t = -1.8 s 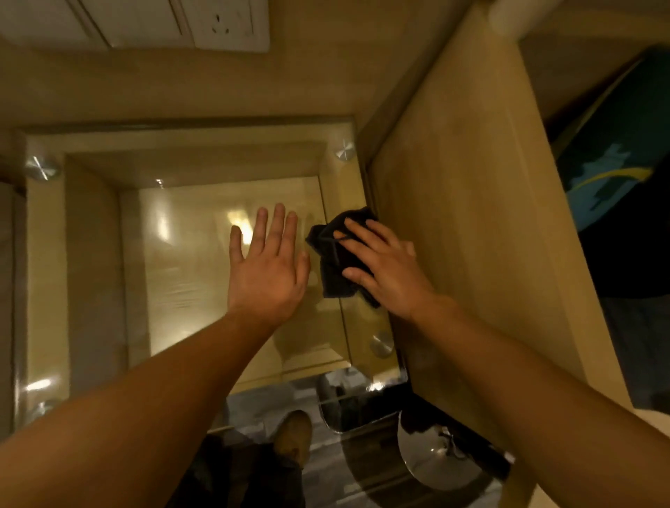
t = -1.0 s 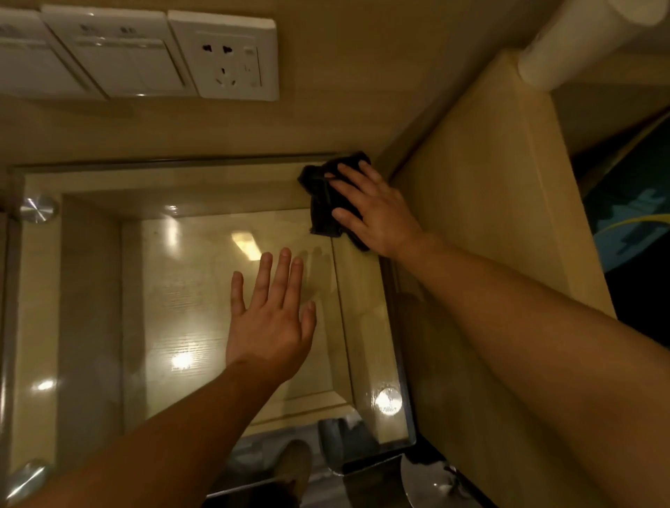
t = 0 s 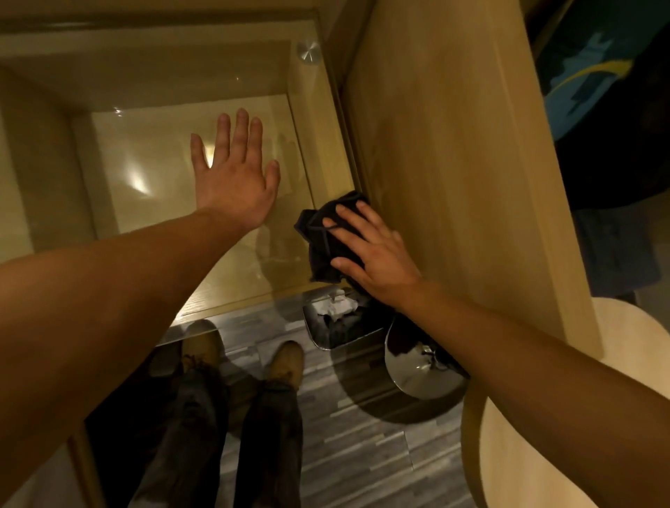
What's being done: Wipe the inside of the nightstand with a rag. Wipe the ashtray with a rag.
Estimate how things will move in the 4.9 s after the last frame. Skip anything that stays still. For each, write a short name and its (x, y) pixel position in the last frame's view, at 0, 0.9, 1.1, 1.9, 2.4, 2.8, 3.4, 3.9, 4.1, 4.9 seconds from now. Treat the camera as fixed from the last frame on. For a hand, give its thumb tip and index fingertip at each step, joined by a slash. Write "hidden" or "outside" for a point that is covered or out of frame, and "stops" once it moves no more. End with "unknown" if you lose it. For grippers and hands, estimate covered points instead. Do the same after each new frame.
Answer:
dark cloth rag: (332, 237) (453, 360) (632, 451) outside (561, 496) (564, 501) (564, 501) (559, 495) (530, 472) hidden
clear glass ashtray: hidden (620, 466) (620, 466) (620, 466) (620, 466) (620, 466) (636, 478) (629, 505) (606, 496) hidden
left hand: (272, 160)/(250, 121) (451, 319)/(430, 304) (595, 378)/(577, 350) outside (554, 461)/(532, 436) (598, 462)/(583, 422) (625, 457)/(625, 443) (627, 490)/(612, 462) (601, 482)/(590, 452) unknown
right hand: (336, 256)/(331, 219) (430, 397)/(462, 298) outside/(647, 365) outside outside/(585, 503) outside outside outside (564, 501)/(570, 494) unknown

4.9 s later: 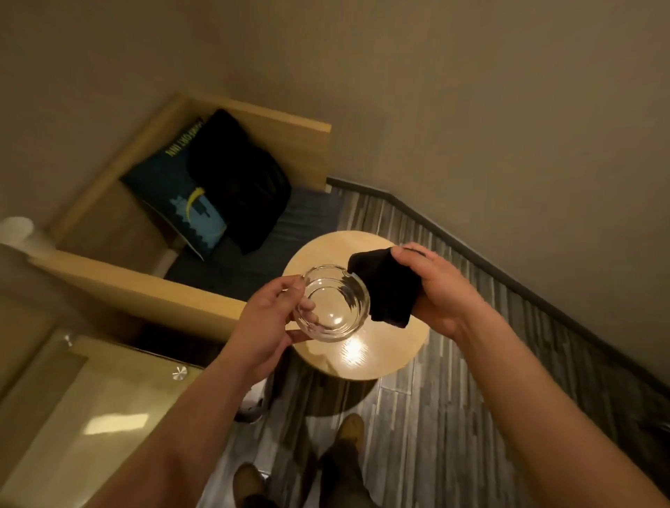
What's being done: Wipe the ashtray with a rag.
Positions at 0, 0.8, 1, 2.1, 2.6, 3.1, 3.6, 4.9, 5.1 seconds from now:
dark cloth rag: (387, 284) (324, 273) (321, 276) (336, 273) (338, 279) (327, 282) (324, 272) (280, 263) (280, 277)
clear glass ashtray: (331, 303) (299, 283) (292, 271) (315, 285) (316, 285) (303, 276) (309, 281) (285, 279) (289, 272)
left hand: (301, 286)/(309, 280) (252, 256)/(277, 260) (246, 249)/(265, 247) (294, 235)/(309, 264) (284, 242)/(309, 276) (266, 248)/(293, 271) (278, 234)/(300, 266) (243, 234)/(299, 238) (239, 235)/(291, 240)
right hand: (389, 254)/(386, 261) (301, 232)/(299, 237) (312, 230)/(309, 237) (321, 238)/(313, 239) (326, 241)/(323, 245) (323, 239)/(322, 244) (312, 231)/(307, 236) (272, 287)/(269, 260) (264, 283)/(282, 275)

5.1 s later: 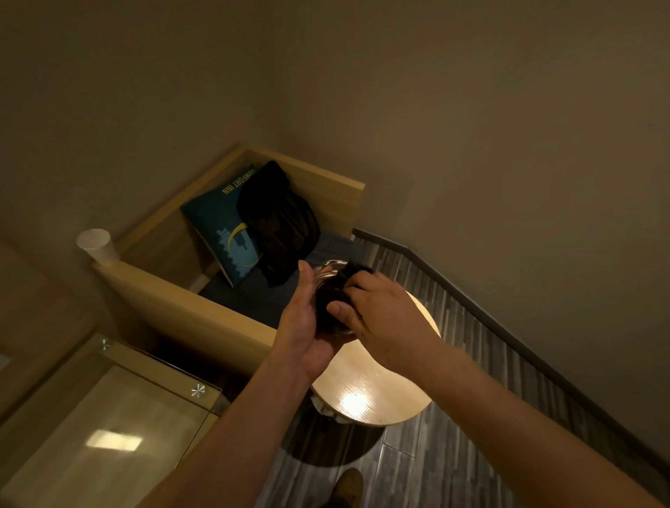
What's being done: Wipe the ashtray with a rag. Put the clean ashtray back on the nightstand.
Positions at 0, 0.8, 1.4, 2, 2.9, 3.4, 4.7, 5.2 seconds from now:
dark cloth rag: (337, 300) (331, 311) (339, 315) (370, 298) (360, 360) (344, 357) hidden hidden
clear glass ashtray: (338, 299) (338, 311) (340, 317) (322, 308) (312, 352) (301, 348) outside outside
left hand: (308, 263)/(340, 274) (313, 286)/(346, 278) (322, 291)/(335, 278) (302, 283)/(322, 269) (308, 337)/(326, 327) (283, 332)/(303, 322) outside outside
right hand: (331, 301)/(334, 300) (335, 323)/(321, 301) (330, 292)/(336, 293) (391, 278)/(359, 275) (354, 364)/(356, 359) (339, 342)/(335, 346) outside outside

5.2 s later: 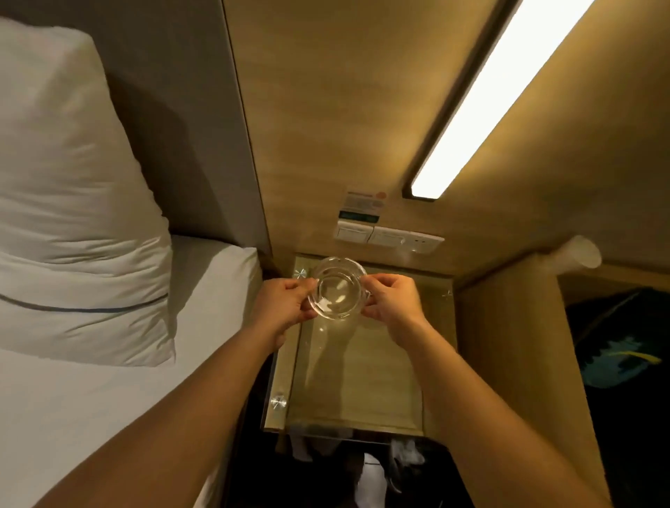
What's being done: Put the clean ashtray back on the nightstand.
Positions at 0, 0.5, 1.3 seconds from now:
clear glass ashtray: (337, 288) (319, 277) (314, 273)
left hand: (312, 282)/(317, 288) (299, 273)/(300, 282) (296, 266)/(293, 278)
right hand: (363, 278)/(359, 282) (337, 275)/(332, 275) (330, 269)/(329, 275)

